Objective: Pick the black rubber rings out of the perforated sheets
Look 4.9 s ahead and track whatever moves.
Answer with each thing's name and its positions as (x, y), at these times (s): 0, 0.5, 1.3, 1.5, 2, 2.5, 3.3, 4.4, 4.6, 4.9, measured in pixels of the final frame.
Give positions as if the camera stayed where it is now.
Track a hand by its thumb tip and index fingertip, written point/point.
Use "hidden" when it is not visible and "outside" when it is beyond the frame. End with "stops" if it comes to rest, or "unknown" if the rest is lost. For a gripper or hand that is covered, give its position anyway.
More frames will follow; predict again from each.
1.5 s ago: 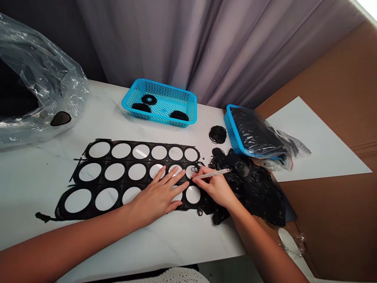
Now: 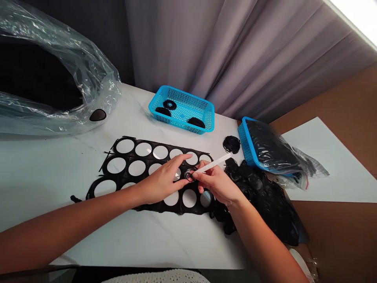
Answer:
metal tweezers: (213, 164) (215, 173) (211, 177) (211, 177) (236, 155) (194, 172) (188, 200) (173, 160) (174, 165) (170, 173)
bunch of black rubber rings: (190, 175) (193, 176) (194, 175) (194, 174) (222, 151) (177, 173) (176, 174) (154, 174) (165, 163) (155, 174)
left hand: (188, 182)/(194, 159) (189, 164)/(186, 169) (180, 201)/(189, 187) (180, 201)/(189, 187) (179, 203)/(189, 188) (168, 209)/(173, 186) (167, 208)/(172, 187) (145, 168)/(149, 161) (145, 192)/(151, 184) (145, 203)/(153, 186)
right hand: (195, 173)/(201, 173) (202, 179)/(209, 180) (192, 182)/(196, 185) (192, 182)/(196, 185) (221, 153)/(221, 157) (176, 179)/(180, 182) (177, 187)/(176, 193) (157, 170)/(171, 168) (155, 175)/(167, 175) (151, 182)/(159, 186)

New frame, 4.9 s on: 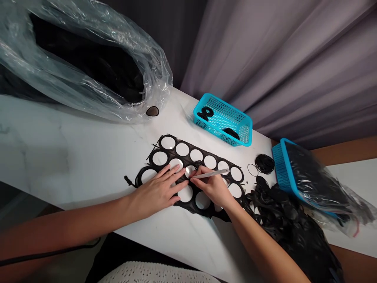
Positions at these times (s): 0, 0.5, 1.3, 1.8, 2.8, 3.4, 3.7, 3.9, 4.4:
metal tweezers: (210, 174) (205, 185) (193, 165) (190, 178) (175, 157) (172, 169) (215, 134) (237, 152) (288, 199)
bunch of black rubber rings: (195, 171) (193, 170) (178, 164) (175, 167) (159, 158) (156, 159) (195, 131) (210, 154) (260, 186)
left hand: (181, 195)/(189, 181) (180, 196)/(189, 182) (166, 192)/(172, 177) (165, 192)/(171, 177) (155, 188)/(156, 173) (155, 189)/(156, 174) (153, 188)/(156, 172) (152, 181)/(156, 170) (211, 206)/(222, 200)
right hand: (191, 178)/(198, 183) (191, 181)/(194, 189) (176, 172)/(186, 175) (175, 177)/(180, 183) (158, 165)/(166, 167) (157, 170)/(161, 175) (196, 135)/(200, 141) (215, 149)/(224, 155) (276, 193)/(276, 196)

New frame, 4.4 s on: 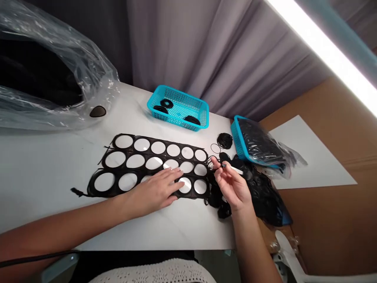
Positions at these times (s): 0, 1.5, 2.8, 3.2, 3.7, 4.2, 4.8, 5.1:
metal tweezers: (233, 168) (223, 192) (242, 161) (207, 187) (205, 198) (227, 157) (188, 190) (188, 193)
bunch of black rubber rings: (213, 164) (207, 184) (215, 165) (190, 184) (187, 186) (213, 151) (170, 188) (169, 188)
left hand: (176, 195)/(185, 186) (189, 213)/(200, 196) (185, 216)/(198, 197) (172, 215)/(186, 197) (172, 214)/(185, 198) (170, 220)/(183, 199) (155, 220)/(168, 200) (156, 222)/(168, 200)
right hand: (223, 166)/(226, 169) (205, 193)/(209, 198) (222, 160)/(226, 166) (190, 192)/(195, 197) (188, 196)/(191, 203) (210, 156)/(213, 163) (171, 196)/(177, 199) (171, 196)/(177, 200)

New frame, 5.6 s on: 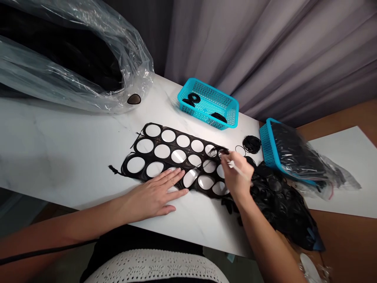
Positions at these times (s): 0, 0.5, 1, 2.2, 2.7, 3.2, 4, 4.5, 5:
metal tweezers: (237, 168) (210, 168) (202, 173) (219, 148) (176, 178) (167, 208) (154, 167) (153, 171) (162, 160)
bunch of black rubber rings: (217, 154) (182, 178) (142, 175) (149, 186) (132, 185) (130, 184) (108, 185) stops
left hand: (173, 205)/(189, 191) (188, 187)/(197, 150) (147, 162)/(155, 155) (153, 202)/(166, 191) (140, 199)/(150, 186) (137, 199)/(149, 187) (125, 197)/(132, 183) (124, 198)/(130, 184) (120, 197)/(132, 185)
right hand: (220, 159)/(220, 166) (189, 181)/(200, 179) (181, 174)/(184, 178) (201, 145)/(201, 150) (157, 183)/(154, 185) (155, 188)/(151, 194) (135, 175)/(137, 177) (136, 178)/(139, 182) (155, 154)/(154, 159)

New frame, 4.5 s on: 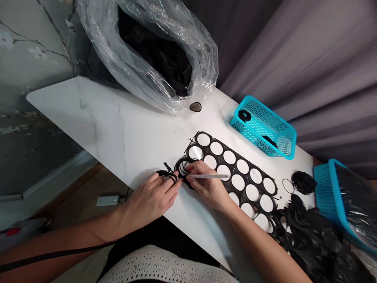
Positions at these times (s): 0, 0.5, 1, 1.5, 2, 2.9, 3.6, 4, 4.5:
metal tweezers: (208, 176) (220, 168) (300, 190) (360, 215) (353, 226) (324, 189) (317, 248) (302, 238) (301, 239)
bunch of black rubber rings: (168, 175) (167, 174) (214, 150) (258, 177) (266, 183) (304, 169) (306, 173) stops
left hand: (175, 192)/(182, 180) (173, 190)/(183, 182) (245, 158)/(240, 154) (294, 194)/(305, 179) (296, 191)/(312, 180) (201, 148)/(210, 138) (246, 225)/(265, 222) (240, 224)/(260, 222) (242, 224)/(262, 223)
right hand: (190, 176)/(194, 182) (213, 160)/(211, 164) (274, 194)/(268, 197) (321, 189)/(308, 189) (328, 206)/(320, 208) (319, 178)/(330, 182) (288, 222)/(286, 229) (277, 225)/(280, 234) (275, 223)/(281, 235)

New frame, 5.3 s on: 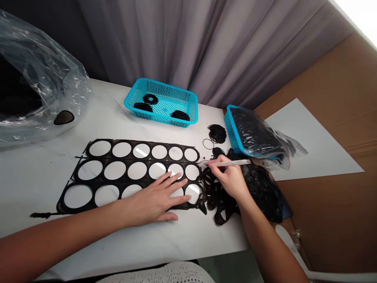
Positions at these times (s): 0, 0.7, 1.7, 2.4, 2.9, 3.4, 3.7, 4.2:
metal tweezers: (228, 164) (210, 175) (206, 153) (197, 172) (223, 129) (189, 151) (187, 154) (187, 166)
few thin black rubber rings: (204, 163) (195, 169) (190, 153) (189, 153) (206, 145) (172, 154) (172, 153) (175, 151)
left hand: (178, 216)/(190, 196) (179, 200)/(189, 183) (181, 182)/(186, 164) (181, 182)/(185, 165) (179, 184)/(186, 166) (167, 181)/(170, 163) stops
right hand: (211, 163)/(211, 168) (193, 177)/(194, 182) (191, 157)/(193, 161) (193, 158)/(190, 160) (222, 128)/(220, 130) (175, 154)/(179, 157) (173, 159)/(176, 161) (184, 154)/(181, 155)

